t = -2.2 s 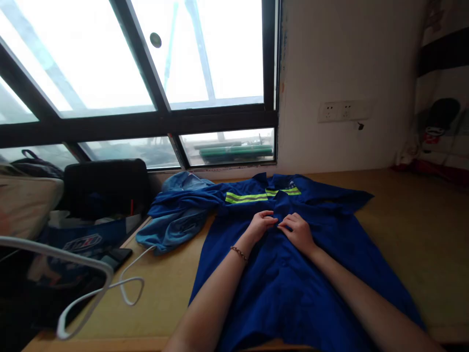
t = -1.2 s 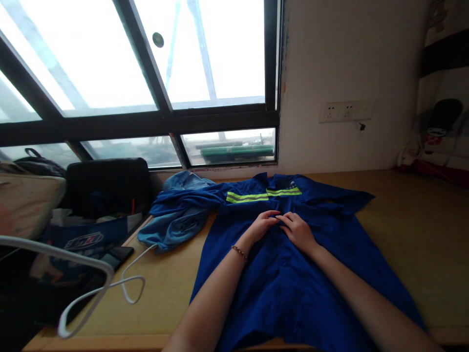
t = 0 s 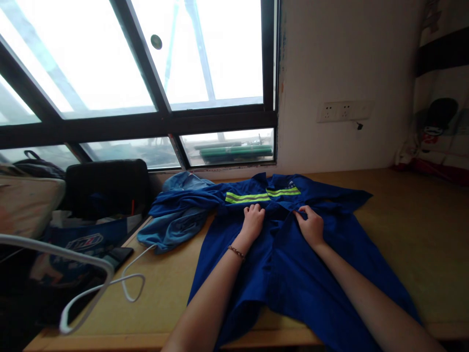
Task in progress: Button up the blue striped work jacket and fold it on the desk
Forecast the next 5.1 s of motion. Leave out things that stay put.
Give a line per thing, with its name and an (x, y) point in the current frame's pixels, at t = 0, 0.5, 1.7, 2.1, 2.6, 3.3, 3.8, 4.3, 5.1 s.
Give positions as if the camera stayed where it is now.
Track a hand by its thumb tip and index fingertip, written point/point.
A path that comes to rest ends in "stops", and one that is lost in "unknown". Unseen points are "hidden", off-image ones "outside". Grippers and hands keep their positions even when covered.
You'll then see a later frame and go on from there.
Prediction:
left hand: (260, 215)/(264, 216) (286, 246)/(277, 244) (277, 220)/(275, 224) (278, 221)/(274, 225) (278, 221)/(274, 225) (278, 218)/(274, 224) (281, 223)/(278, 227) (292, 234)/(289, 236) (277, 225)/(277, 225)
right hand: (295, 211)/(298, 213) (296, 210)/(298, 213) (281, 226)/(279, 228) (281, 227)/(277, 227) (280, 224)/(278, 227) (281, 225)/(278, 217) (281, 227)/(279, 228) (300, 213)/(300, 213) (279, 231)/(275, 231)

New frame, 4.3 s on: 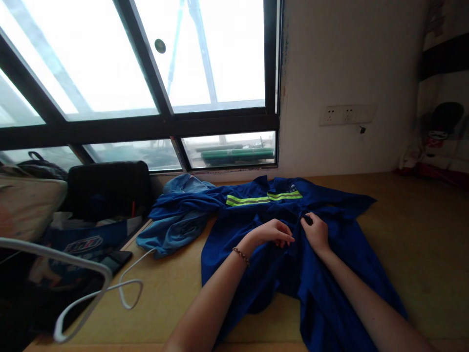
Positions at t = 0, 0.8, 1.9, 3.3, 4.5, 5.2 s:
blue work jacket with yellow reflective stripes: (292, 251) (283, 251) (282, 253) (284, 251) (297, 238) (296, 229)
left hand: (294, 241)/(291, 242) (279, 230)/(278, 230) (279, 233)/(278, 230) (280, 227)/(284, 224) (292, 218)/(302, 213) (290, 222)/(293, 209)
right hand: (303, 218)/(302, 219) (281, 237)/(277, 237) (280, 236)/(276, 238) (287, 228)/(285, 224) unknown

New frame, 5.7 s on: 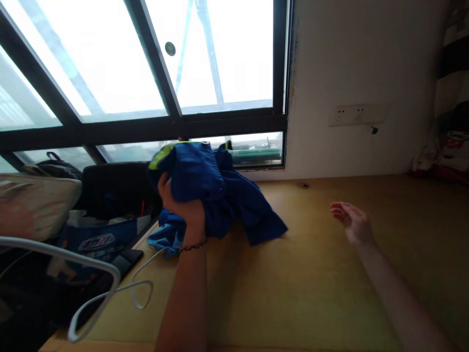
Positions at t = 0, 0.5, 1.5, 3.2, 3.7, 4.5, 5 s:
blue work jacket with yellow reflective stripes: (243, 218) (197, 208) (194, 216) stops
right hand: (343, 206)/(338, 206) (307, 223)/(304, 224) (302, 230)/(311, 241) (299, 233)/(307, 244) (299, 233)/(306, 244) (298, 237)/(297, 239) (298, 241)/(297, 242)

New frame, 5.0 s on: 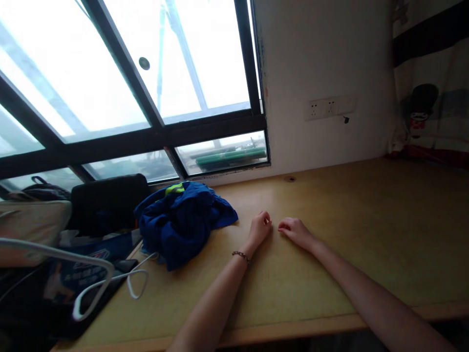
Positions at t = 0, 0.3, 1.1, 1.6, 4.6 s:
blue work jacket with yellow reflective stripes: (183, 220) (183, 220) (180, 221) (180, 221) (290, 218)
left hand: (269, 223)/(270, 223) (271, 223)/(273, 224) (208, 213)/(184, 207) (194, 215)/(193, 210) (193, 179)/(190, 180)
right hand: (280, 229)/(279, 231) (279, 231)/(279, 233) (280, 230)/(279, 232) (280, 230)/(279, 232) (327, 147)/(329, 141)

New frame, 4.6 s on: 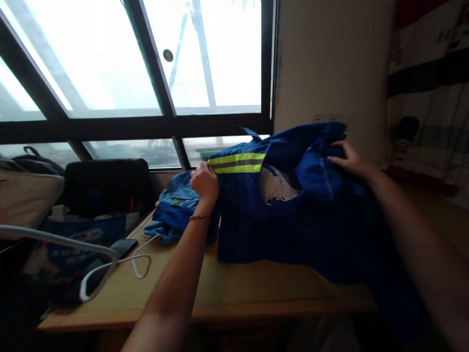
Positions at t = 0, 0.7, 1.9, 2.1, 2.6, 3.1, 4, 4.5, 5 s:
blue work jacket with yellow reflective stripes: (293, 210) (275, 224) (284, 255) (282, 256) (280, 259) (278, 256) (270, 247) stops
left hand: (212, 167)/(207, 168) (231, 255)/(236, 253) (229, 279)/(229, 282) (223, 286)/(227, 283) (237, 314)/(244, 299) (260, 219)/(259, 224) (260, 205)/(260, 204) (254, 201)/(253, 201) (256, 202)/(258, 199)
right hand: (328, 156)/(330, 151) (322, 248)/(320, 239) (418, 290)/(415, 293) (390, 288)/(378, 269) (337, 263)/(335, 251) (338, 315)/(325, 312) (261, 208)/(258, 203) (260, 211)/(259, 212) (259, 212)/(260, 211)

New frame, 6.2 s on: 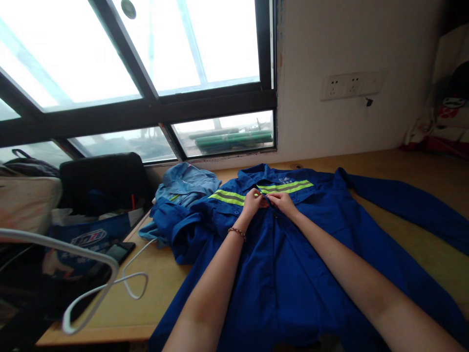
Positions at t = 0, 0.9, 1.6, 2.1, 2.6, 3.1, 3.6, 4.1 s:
left hand: (266, 195)/(263, 196) (267, 198)/(261, 200) (263, 200)/(259, 192) (267, 201)/(261, 191) (267, 196)/(263, 186) (266, 193)/(262, 184) (270, 204)/(268, 193) (266, 228)/(268, 227)
right hand: (268, 197)/(265, 197) (267, 201)/(266, 200) (267, 201)/(265, 196) (268, 200)/(265, 194) (270, 212)/(268, 208) (274, 221)/(276, 224) (280, 206)/(282, 211) (279, 206)/(280, 211)

